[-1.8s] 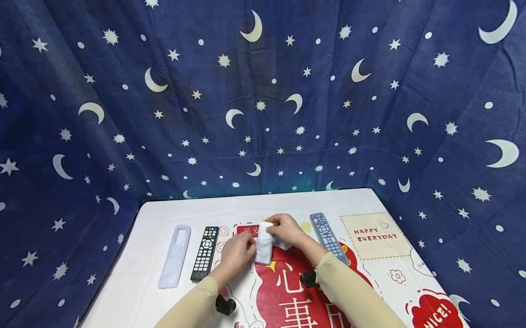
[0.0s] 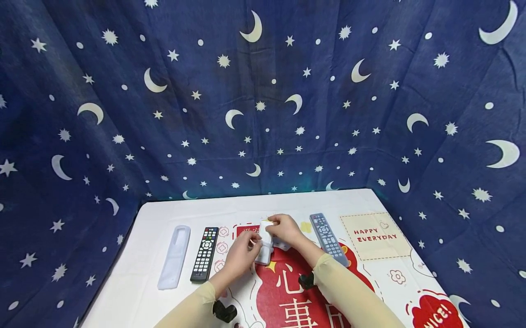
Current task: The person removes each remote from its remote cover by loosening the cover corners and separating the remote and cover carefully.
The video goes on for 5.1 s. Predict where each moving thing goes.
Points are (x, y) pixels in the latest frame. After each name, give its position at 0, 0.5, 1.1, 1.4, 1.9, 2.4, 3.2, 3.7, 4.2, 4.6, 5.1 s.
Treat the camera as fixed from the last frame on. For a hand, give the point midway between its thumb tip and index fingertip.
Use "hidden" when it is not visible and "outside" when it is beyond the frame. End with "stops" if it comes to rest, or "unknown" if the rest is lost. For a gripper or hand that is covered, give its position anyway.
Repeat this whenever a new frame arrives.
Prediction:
left hand: (262, 244) (252, 244) (264, 244) (266, 245) (268, 250) (268, 250) (265, 250) (266, 244) (266, 246) stops

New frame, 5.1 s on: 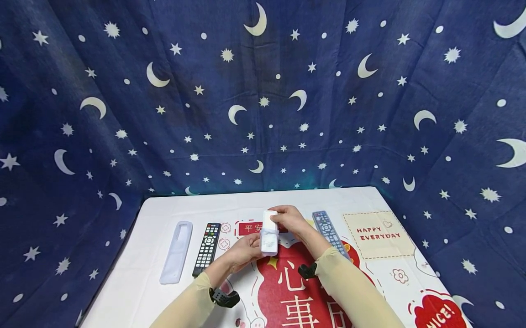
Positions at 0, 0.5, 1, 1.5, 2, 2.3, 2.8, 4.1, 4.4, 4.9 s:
left hand: (269, 246) (268, 244) (258, 237) (259, 238) (258, 240) (264, 246) (265, 249) (273, 237) (274, 240) (265, 240)

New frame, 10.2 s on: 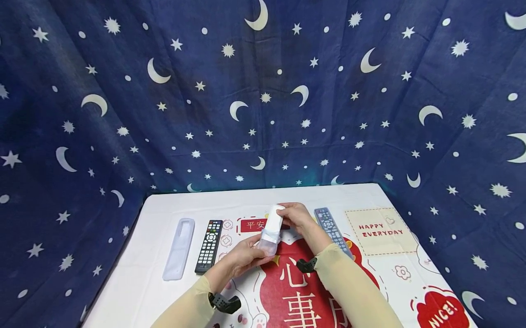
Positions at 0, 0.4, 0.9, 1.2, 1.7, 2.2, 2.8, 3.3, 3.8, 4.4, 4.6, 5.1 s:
short translucent remote cover: (268, 242) (269, 243) (269, 251) (269, 251) (269, 250) (266, 251) stops

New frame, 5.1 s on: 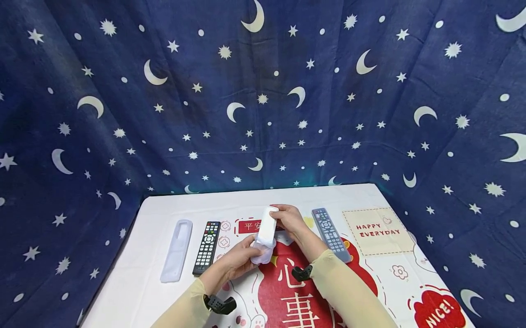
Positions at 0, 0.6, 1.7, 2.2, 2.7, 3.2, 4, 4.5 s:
small blue and white remote: (267, 225) (270, 225) (275, 224) (279, 216) (279, 219) (273, 221) (264, 238) (265, 242)
short translucent remote cover: (262, 252) (263, 258) (265, 260) (254, 255) (247, 253) (236, 242) (243, 241) (243, 242)
left hand: (266, 246) (267, 252) (269, 252) (257, 251) (251, 245) (238, 234) stops
right hand: (271, 210) (272, 210) (277, 207) (292, 199) (285, 209) (276, 219) (267, 249) (267, 256)

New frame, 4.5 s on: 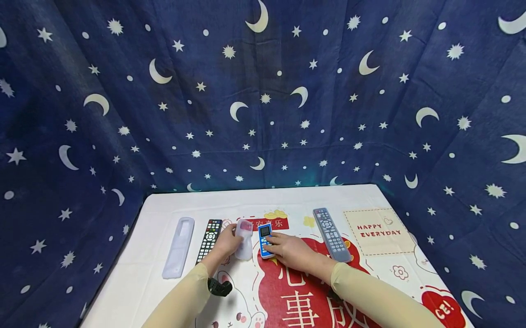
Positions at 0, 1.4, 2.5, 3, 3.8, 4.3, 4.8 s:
long remote in grey-blue translucent cover: (332, 234) (332, 234) (332, 234) (331, 236) (321, 226) (313, 217) (315, 214)
left hand: (240, 233) (266, 235) (325, 244) (331, 243) (315, 224) (309, 218) (308, 218)
right hand: (268, 255) (295, 231) (342, 224) (339, 229) (327, 222) (321, 215) (319, 216)

